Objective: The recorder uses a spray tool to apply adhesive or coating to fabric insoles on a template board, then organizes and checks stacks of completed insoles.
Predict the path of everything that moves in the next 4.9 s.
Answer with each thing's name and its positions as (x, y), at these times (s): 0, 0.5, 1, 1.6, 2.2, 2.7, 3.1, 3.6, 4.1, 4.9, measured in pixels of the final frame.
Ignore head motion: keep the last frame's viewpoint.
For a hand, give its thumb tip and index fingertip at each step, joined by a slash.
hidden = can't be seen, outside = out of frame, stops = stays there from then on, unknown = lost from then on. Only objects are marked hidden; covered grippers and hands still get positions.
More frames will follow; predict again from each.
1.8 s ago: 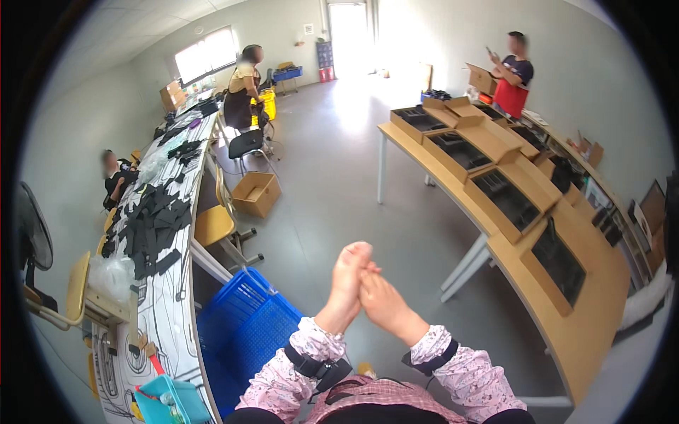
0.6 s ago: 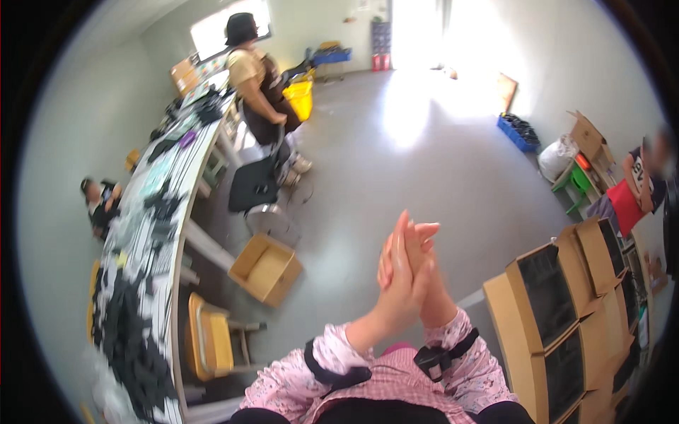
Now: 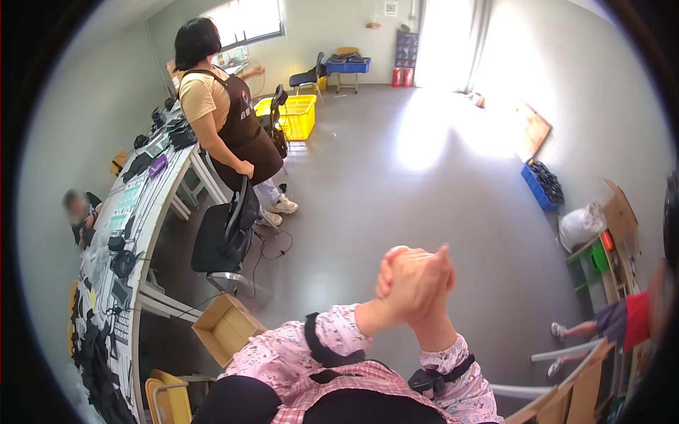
left hand: (448, 273)/(450, 258) (456, 121)/(442, 97) (416, 72)/(422, 76) (399, 51)/(398, 53) (386, 44)/(385, 39) (359, 43)/(357, 38) (330, 36)/(329, 39) (305, 37)/(303, 40) (284, 34)/(283, 34) (261, 40)/(264, 39)
right hand: (430, 247)/(391, 249) (445, 101)/(440, 103) (418, 68)/(411, 65) (394, 59)/(391, 53) (382, 41)/(378, 43) (354, 39)/(351, 37) (329, 40)/(329, 39) (300, 33)/(296, 33) (286, 40)/(283, 40) (260, 39)/(258, 41)

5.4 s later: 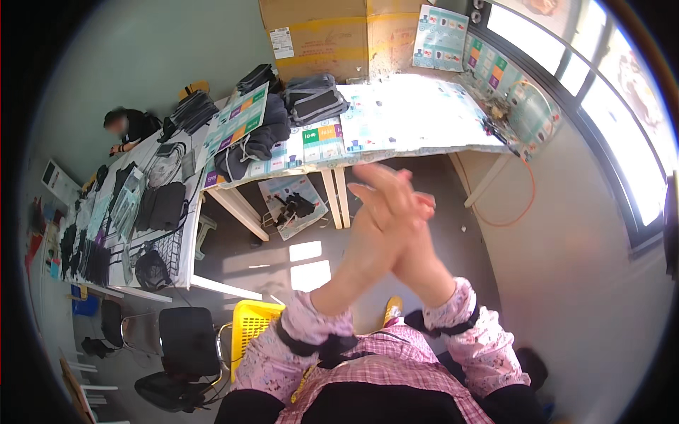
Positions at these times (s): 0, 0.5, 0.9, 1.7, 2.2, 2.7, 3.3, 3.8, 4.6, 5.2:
stack of black, grey-edged fabric insoles: (317, 106) (317, 106) (317, 106) (317, 117) (335, 123) (345, 110) (378, 96) (420, 95) (430, 87) (412, 85)
black, grey-edged fabric insole: hidden hidden hidden hidden hidden hidden (391, 79) (460, 70) stops
left hand: (413, 212)/(406, 182) (342, 122)/(359, 116) (323, 104)/(333, 106) (302, 117)/(297, 121) (312, 124)/(303, 123) (347, 110)/(346, 111) (386, 96)/(384, 98) (414, 93)/(410, 90) (431, 85)/(426, 88) (409, 84)/(403, 78)
right hand: (373, 220)/(359, 188) (351, 110)/(336, 106) (328, 114)/(324, 107) (338, 118)/(341, 109) (355, 119)/(363, 113) (372, 109)/(379, 111) (412, 81)/(409, 84) (473, 51)/(472, 52) (473, 57)/(473, 63) (469, 54)/(469, 54)

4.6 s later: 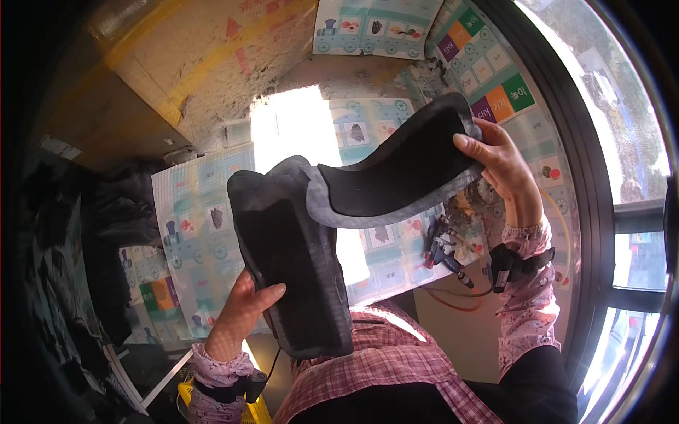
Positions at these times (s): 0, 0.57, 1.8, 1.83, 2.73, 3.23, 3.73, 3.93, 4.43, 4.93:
stack of black, grey-edged fabric insoles: (289, 260) (241, 260) (191, 353) (189, 355) (163, 359) (127, 361) (103, 357) (125, 365) (144, 323) (186, 304)
black, grey-edged fabric insole: (401, 170) (386, 183) (236, 325) (234, 325) (230, 281) (184, 358) (128, 337) (167, 356) (427, 144) (417, 91)
left hand: (283, 283)/(280, 253) (229, 273)/(214, 253) (183, 337)/(187, 320) (179, 337)/(182, 320) (144, 328)/(144, 318) (104, 350)/(100, 327) (79, 355)/(75, 327) (81, 341)/(89, 318) (102, 300)/(118, 283) (149, 265)/(160, 250)
right hand: (461, 130)/(453, 126) (454, 123)/(452, 112) (268, 331)/(263, 320) (265, 332)/(261, 319) (281, 263)/(263, 251) (185, 366)/(142, 296) (131, 351)/(122, 347) (150, 336)/(136, 334) (450, 107)/(457, 98) (452, 76)/(454, 69)

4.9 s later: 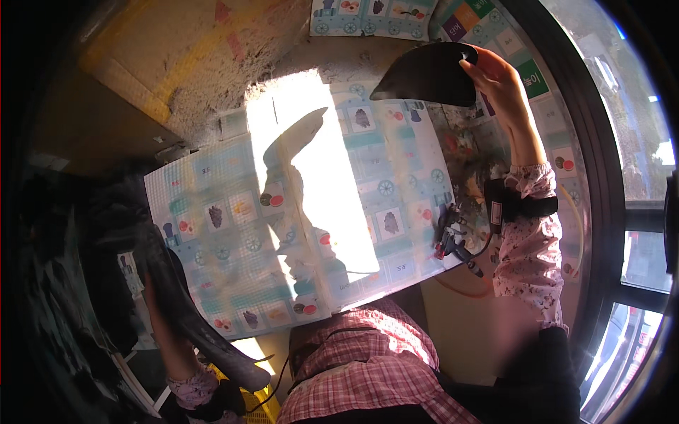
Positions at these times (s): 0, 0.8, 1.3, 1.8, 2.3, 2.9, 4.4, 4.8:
stack of black, grey-edged fabric insoles: (189, 313) (195, 330) (198, 333) (211, 325) (253, 268) (248, 292) (215, 267) (174, 238)
black, grey-edged fabric insole: (429, 74) (309, 63) (323, 90) (323, 109) stops
black, grey-edged fabric insole: hidden hidden hidden hidden hidden hidden (241, 249) (475, 89)
left hand: (146, 276)/(157, 259) (156, 299)/(167, 292) (163, 304)/(176, 299) (172, 296)/(185, 293) (204, 253)/(215, 237) (194, 300)/(231, 275) (231, 295)/(222, 271) (159, 305)/(155, 290)
right hand: (468, 59)/(469, 51) (364, 61)/(370, 37) (368, 88)/(365, 66) (363, 107)/(363, 83) (291, 241)/(276, 207) (300, 307)/(272, 272) (263, 281)/(273, 259) (517, 126)/(531, 122)

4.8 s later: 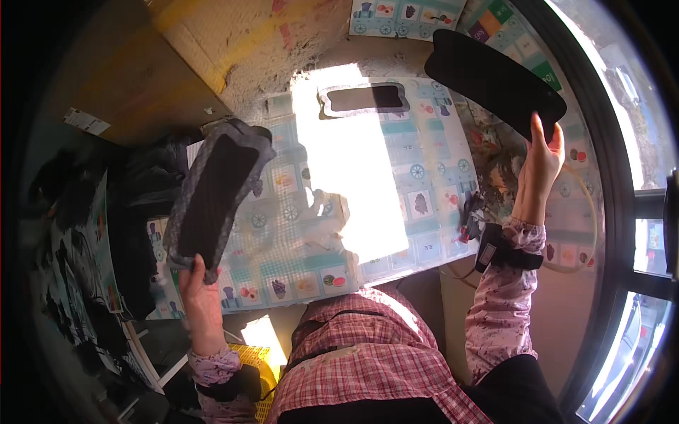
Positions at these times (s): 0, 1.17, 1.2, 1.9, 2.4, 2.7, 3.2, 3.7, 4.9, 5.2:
stack of black, grey-edged fabric insoles: (219, 196) (208, 198) (208, 200) (215, 210) (244, 209) (243, 224) (248, 229) (262, 220) (262, 239) (257, 262)
black, grey-edged fabric insole: (495, 83) (404, 114) (399, 119) (375, 132) stops
left hand: (193, 258)/(190, 246) (184, 247)/(187, 239) (184, 247)/(187, 239) (187, 263)/(186, 252) (212, 259)/(207, 242) (215, 275)/(212, 261) (222, 277)/(217, 264) (226, 249)/(253, 229) (292, 278)/(269, 245) (272, 290)/(271, 270)
right hand: (530, 113)/(543, 112) (381, 131)/(376, 122) (372, 133)/(368, 126) (343, 149)/(345, 142) (351, 135)/(351, 130) (338, 139)/(343, 128) (335, 112)/(342, 106) (300, 283)/(267, 241) (296, 266)/(295, 251) (325, 241)/(329, 247)

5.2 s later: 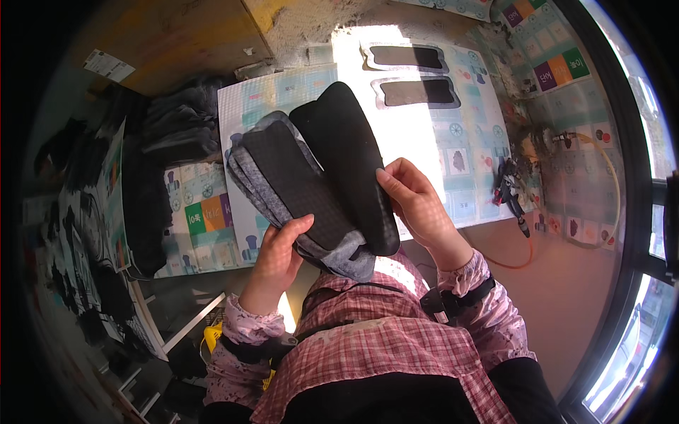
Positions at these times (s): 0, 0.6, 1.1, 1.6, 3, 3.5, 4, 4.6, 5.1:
stack of black, grey-edged fabric insoles: (297, 196) (290, 203) (295, 217) (305, 217) (368, 209) (304, 222) (297, 227) (328, 212) (302, 242)
black, grey-edged fabric insole: (352, 159) (454, 159) (435, 132) (427, 137) (432, 135) stops
black, grey-edged fabric insole: hidden hidden hidden hidden (423, 189) (446, 180) (433, 182) (439, 184) (427, 186)
left hand: (312, 228)/(312, 207) (287, 232)/(291, 216) (289, 235)/(284, 215) (300, 237)/(292, 216) (348, 213)/(352, 216) (258, 237)/(256, 238) (253, 241)/(251, 230) (290, 228)/(289, 236) (272, 264)/(271, 266)
right hand: (379, 173)/(381, 181) (465, 149)/(460, 139) (437, 140)/(425, 117) (426, 150)/(414, 123) (449, 184)/(439, 182) (436, 201)/(439, 183) (423, 199)/(419, 189) (413, 168)/(415, 159) (397, 169)/(395, 163)

